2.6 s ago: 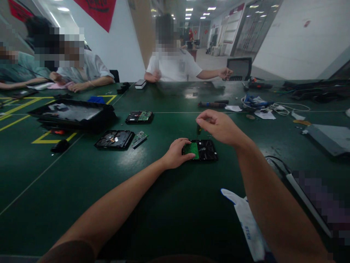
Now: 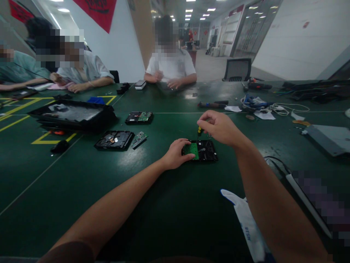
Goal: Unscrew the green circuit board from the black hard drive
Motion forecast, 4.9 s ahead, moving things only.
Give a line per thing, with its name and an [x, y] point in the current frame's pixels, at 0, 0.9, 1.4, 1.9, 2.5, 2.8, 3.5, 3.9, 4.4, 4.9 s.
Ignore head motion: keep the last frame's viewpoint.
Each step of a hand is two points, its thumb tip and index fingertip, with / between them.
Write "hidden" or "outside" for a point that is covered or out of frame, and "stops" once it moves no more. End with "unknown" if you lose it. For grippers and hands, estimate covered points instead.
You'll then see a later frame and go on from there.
right hand: [197, 122]/[200, 124] [198, 118]/[196, 124] [195, 121]/[198, 124] [199, 117]/[193, 121] [197, 121]/[194, 121] [196, 121]/[193, 122] [195, 122]/[194, 126] [197, 118]/[194, 124] [195, 121]/[196, 125] [197, 120]/[198, 125]

